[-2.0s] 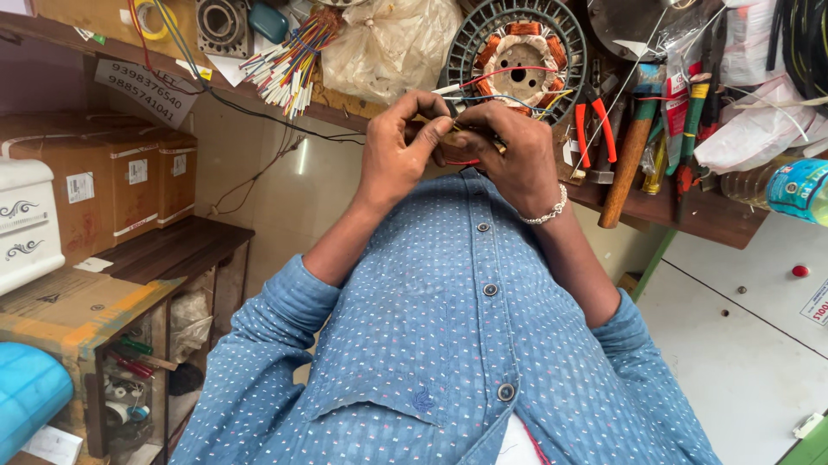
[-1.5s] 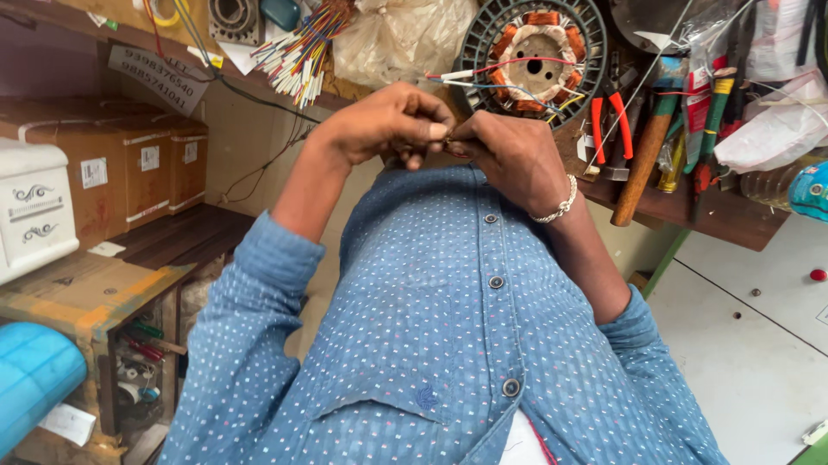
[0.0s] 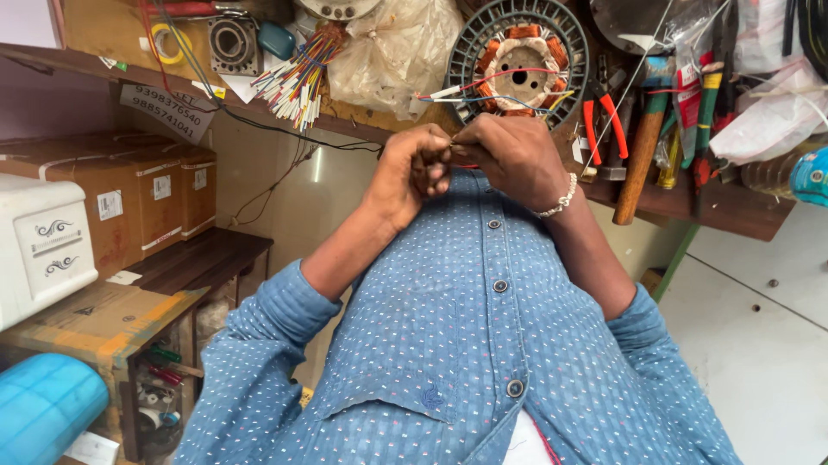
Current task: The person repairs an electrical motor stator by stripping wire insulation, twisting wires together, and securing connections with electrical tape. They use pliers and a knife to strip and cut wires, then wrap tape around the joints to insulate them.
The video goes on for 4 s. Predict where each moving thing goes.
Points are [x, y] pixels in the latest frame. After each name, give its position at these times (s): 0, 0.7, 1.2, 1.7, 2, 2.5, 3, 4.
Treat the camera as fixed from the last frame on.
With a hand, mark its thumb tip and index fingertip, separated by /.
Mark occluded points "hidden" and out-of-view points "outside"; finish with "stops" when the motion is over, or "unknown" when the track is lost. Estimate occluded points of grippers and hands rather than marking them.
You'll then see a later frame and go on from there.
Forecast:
yellow lead wire: [552, 105] [561, 107] [507, 133] [540, 137] [562, 134] [556, 143] [543, 144] [548, 142]
red and blue wires with white sleeves: [471, 88] [471, 88] [471, 88] [494, 81] [457, 97] [447, 100] [440, 107] [521, 92]
left hand: [447, 140]/[453, 143] [455, 144]/[460, 151] [445, 140]/[438, 144] [491, 98]/[487, 89] [566, 123]/[583, 90] [556, 124]/[575, 82] [552, 115]/[566, 85] [532, 109]/[539, 97]
right hand: [460, 151]/[470, 145] [469, 152]/[477, 145] [585, 97]/[602, 79] [568, 123]/[580, 101] [565, 129]/[578, 117] [563, 110]/[569, 105] [571, 99]/[566, 101] [597, 109]/[589, 105]

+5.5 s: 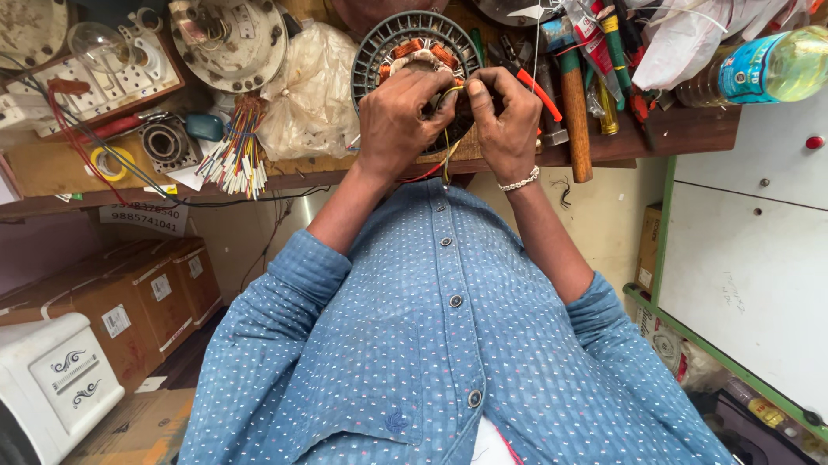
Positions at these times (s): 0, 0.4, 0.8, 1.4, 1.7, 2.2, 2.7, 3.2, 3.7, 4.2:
yellow lead wire: [448, 136] [442, 136] [444, 141] [459, 139] [468, 143] [467, 140] [463, 138] stops
left hand: [455, 95]/[448, 77] [450, 92]/[447, 75] [447, 96]/[445, 77] [462, 91]/[462, 78] stops
right hand: [472, 79]/[473, 82] [468, 74]/[468, 81] [456, 92]/[467, 79] [481, 108]/[492, 103] [488, 105]/[506, 97] [499, 105]/[495, 105] [490, 107]/[490, 106] stops

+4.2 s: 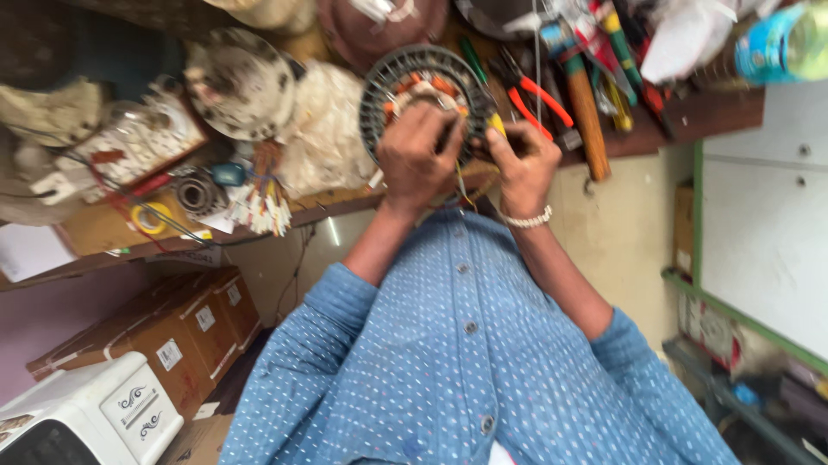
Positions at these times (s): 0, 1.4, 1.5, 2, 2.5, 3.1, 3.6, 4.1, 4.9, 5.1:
yellow-handled wire stripper: [495, 124] [496, 138] stops
right hand: [493, 131]/[492, 131] [491, 143]/[491, 147] stops

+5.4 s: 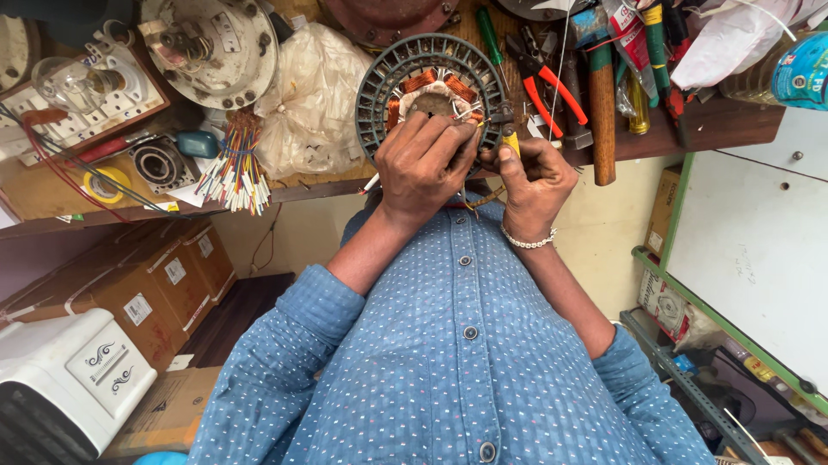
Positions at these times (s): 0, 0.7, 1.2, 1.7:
yellow lead wire: [464, 183] [463, 182] [464, 177] [469, 142]
yellow-handled wire stripper: [510, 139] [510, 139] [508, 139] [540, 121]
left hand: [477, 132]/[467, 129] [477, 132]/[467, 128] [475, 130]/[467, 127] [483, 134]/[472, 110]
right hand: [504, 148]/[504, 149] [504, 147]/[503, 149] [503, 148]/[502, 147] [538, 130]/[531, 136]

